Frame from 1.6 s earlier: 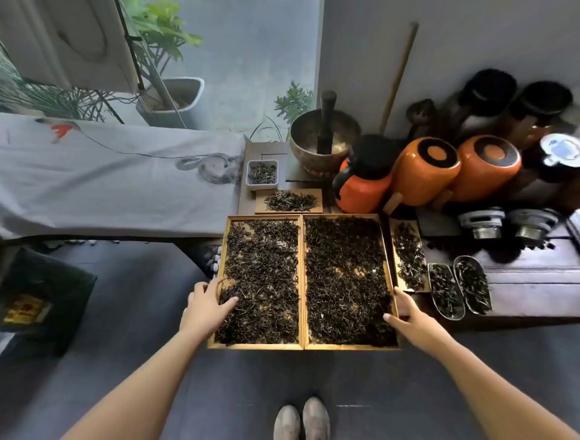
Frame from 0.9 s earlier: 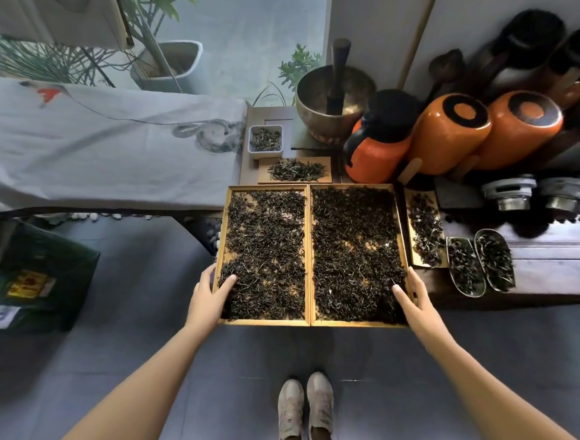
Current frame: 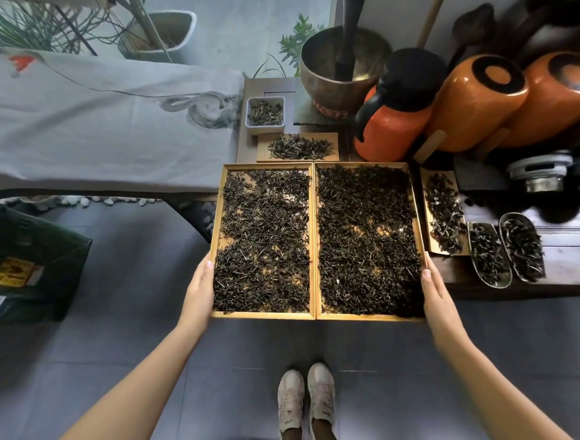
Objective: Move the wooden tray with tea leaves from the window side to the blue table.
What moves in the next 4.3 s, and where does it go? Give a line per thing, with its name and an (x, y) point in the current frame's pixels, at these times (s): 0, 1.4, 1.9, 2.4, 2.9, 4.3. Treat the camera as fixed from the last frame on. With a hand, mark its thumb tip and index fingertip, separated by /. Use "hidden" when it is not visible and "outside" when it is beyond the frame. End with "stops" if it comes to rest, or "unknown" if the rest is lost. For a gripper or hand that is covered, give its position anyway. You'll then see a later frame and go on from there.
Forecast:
wooden tea tray: (265, 240) (257, 245) (233, 247) (164, 250) outside hidden
wooden tea tray: (369, 240) (362, 243) (343, 238) (295, 224) (175, 127) hidden
dark loose tea leaves: (265, 240) (257, 245) (233, 247) (163, 250) outside hidden
left hand: (209, 263)/(216, 251) (203, 268)/(208, 262) (174, 273)/(180, 265) (91, 287)/(104, 278) outside unknown
right hand: (422, 268)/(424, 249) (411, 270)/(409, 257) (400, 264)/(393, 252) (353, 247)/(350, 232) (254, 112)/(253, 107) unknown

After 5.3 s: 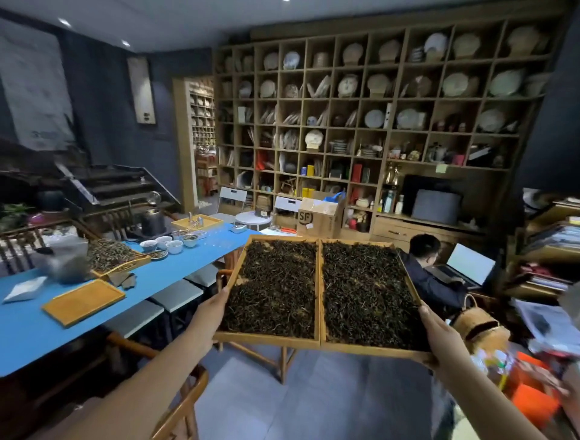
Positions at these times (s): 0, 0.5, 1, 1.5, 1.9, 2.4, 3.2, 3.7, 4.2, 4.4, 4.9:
wooden tea tray: (274, 288) (241, 240) (217, 224) (187, 224) (158, 229) (147, 245) (147, 269) (142, 271) (139, 275) stops
wooden tea tray: (372, 295) (308, 239) (269, 221) (230, 217) (200, 225) (187, 238) (184, 261) (185, 271) stops
dark loose tea leaves: (274, 288) (241, 240) (217, 224) (188, 225) (159, 230) (148, 245) (148, 269) (142, 271) (140, 276) stops
left hand: (225, 284)/(223, 292) (204, 238)/(203, 247) (187, 224)/(190, 231) (166, 228)/(162, 237) (138, 234)/(135, 241) (128, 248)/(124, 257) (130, 272)/(125, 282) (128, 274)/(126, 284) (126, 280)/(123, 289) stops
right hand: (420, 307)/(415, 303) (338, 243)/(333, 243) (292, 219)/(288, 224) (251, 211)/(247, 214) (221, 217)/(219, 220) (205, 226)/(202, 229) (201, 247)/(198, 250) (202, 256)/(200, 260) (201, 260)/(199, 263) stops

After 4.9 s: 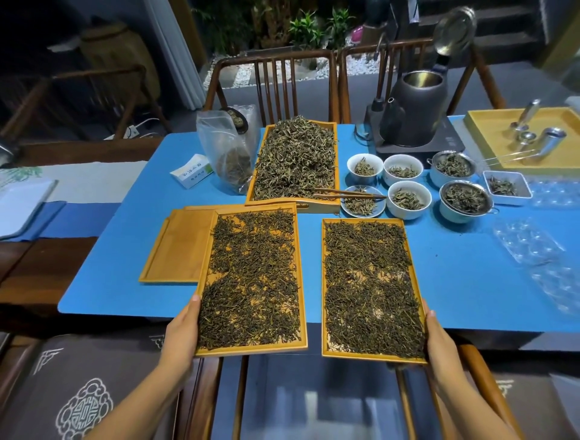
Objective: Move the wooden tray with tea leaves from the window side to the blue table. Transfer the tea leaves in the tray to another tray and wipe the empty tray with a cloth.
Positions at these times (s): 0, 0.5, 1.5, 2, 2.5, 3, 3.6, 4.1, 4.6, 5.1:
wooden tea tray: (253, 277) (254, 277) (283, 205) (229, 175) (226, 192) (230, 237) (238, 244) (235, 247) stops
wooden tea tray: (372, 288) (373, 264) stops
dark loose tea leaves: (253, 279) (255, 278) (284, 208) (229, 177) (225, 193) (220, 231) (231, 232) (230, 223) (230, 219) (233, 219)
left hand: (197, 294)/(205, 294) (197, 295)/(206, 294) (206, 219)/(213, 219) (166, 187)/(181, 186) (166, 196)/(181, 200) (210, 222)/(195, 199) (261, 268)/(261, 238) (248, 243)/(251, 223) (232, 230)/(237, 218) (221, 232)/(226, 218)
right hand: (429, 305)/(407, 307) (442, 312)/(429, 313) (348, 175)/(352, 164) (280, 158)/(285, 144) (267, 177)/(272, 165) (265, 212)/(265, 202) (271, 219)/(270, 209) (268, 223)/(266, 212) (267, 226)/(265, 214) (265, 227)/(263, 214)

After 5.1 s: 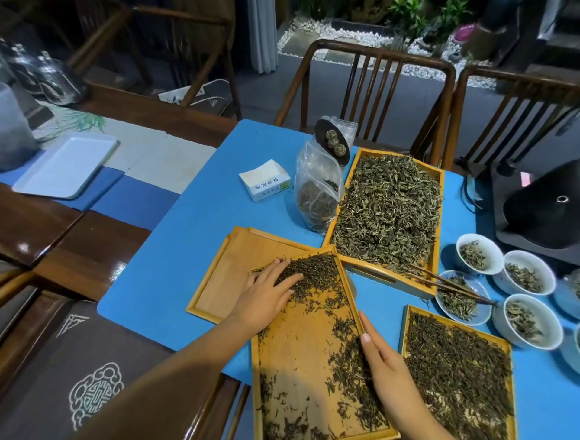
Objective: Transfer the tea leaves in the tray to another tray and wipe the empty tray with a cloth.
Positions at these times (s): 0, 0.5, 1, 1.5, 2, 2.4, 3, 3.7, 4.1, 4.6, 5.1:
wooden tea tray: (314, 343) (315, 342) (317, 347) (314, 350) (325, 342) (329, 345) (330, 331) (316, 331) (315, 335) (330, 336) (333, 331)
dark loose tea leaves: (306, 274) (300, 275) (280, 273) (263, 280) (257, 276) (257, 285) (256, 282) (254, 286) (254, 286) (261, 280) (266, 287)
left hand: (290, 289)/(299, 271) (261, 279)/(280, 261) (292, 279)/(296, 263) (330, 274)/(336, 253) (298, 271)/(305, 255) (279, 267)/(287, 251) (326, 305)/(331, 282) (381, 388)/(370, 327) (350, 336)/(350, 302) (308, 305)/(310, 274) (310, 413)/(330, 349)
right hand: (362, 335)/(359, 309) (362, 332)/(361, 308) (364, 335)/(363, 309) (365, 336)/(363, 312) (377, 334)/(375, 309) (378, 335)/(378, 312) (381, 322)/(376, 301) (376, 320)/(364, 301) (374, 322)/(368, 302) (388, 321)/(382, 301) (390, 317)/(384, 297)

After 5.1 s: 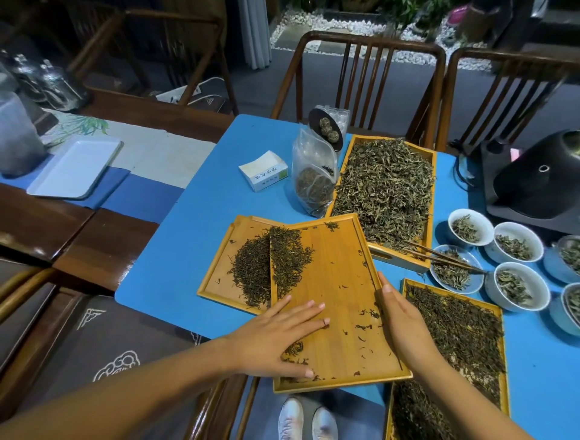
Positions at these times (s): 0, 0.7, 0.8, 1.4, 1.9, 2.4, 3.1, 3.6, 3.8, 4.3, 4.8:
wooden tea tray: (333, 300) (329, 316) (327, 321) (327, 326) (341, 322) (336, 324) (342, 327) (344, 332) (350, 333) (383, 332) (436, 317)
left hand: (314, 371)/(330, 315) (293, 285)/(292, 250) (293, 278)/(293, 246) (279, 251)/(282, 232) (293, 265)/(284, 238) (280, 252)/(279, 238) (272, 248)/(269, 244) (282, 248)/(283, 244) (278, 245)/(279, 242) (294, 262)/(295, 260) (331, 288)/(327, 267)
right hand: (384, 284)/(378, 267) (379, 296)/(374, 278) (376, 298)/(372, 280) (377, 308)/(369, 290) (387, 304)/(381, 285) (385, 306)/(381, 288) (394, 310)/(388, 289) (396, 316)/(390, 296) (401, 318)/(395, 297) (449, 332)/(445, 310) (518, 339)/(509, 313)

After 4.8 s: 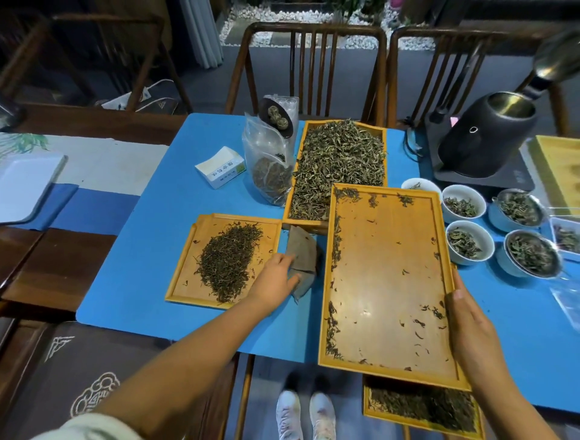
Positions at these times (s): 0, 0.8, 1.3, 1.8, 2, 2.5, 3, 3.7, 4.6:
wooden tea tray: (391, 279) (384, 278) (344, 268) (322, 256) (315, 260) (312, 276) (311, 277) (311, 288) (321, 285)
gray cloth: (303, 261) (297, 237) (315, 243) (369, 322) (364, 318) (302, 250) (348, 265) (300, 230) (277, 235)
left hand: (299, 271)/(293, 252) (296, 250)/(289, 226) (309, 262)/(307, 220) (348, 350)/(365, 303) (347, 339)/(364, 304) (294, 263)/(299, 236) (339, 283)/(346, 254) (294, 245)/(294, 223) (271, 249)/(272, 226)
right hand: (460, 284)/(453, 264) (452, 284)/(450, 264) (407, 267)/(399, 248) (381, 254)/(367, 242) (373, 254)/(361, 241) (369, 268)/(361, 254) (365, 267)/(351, 251) (362, 282)/(355, 267) (371, 278)/(365, 262)

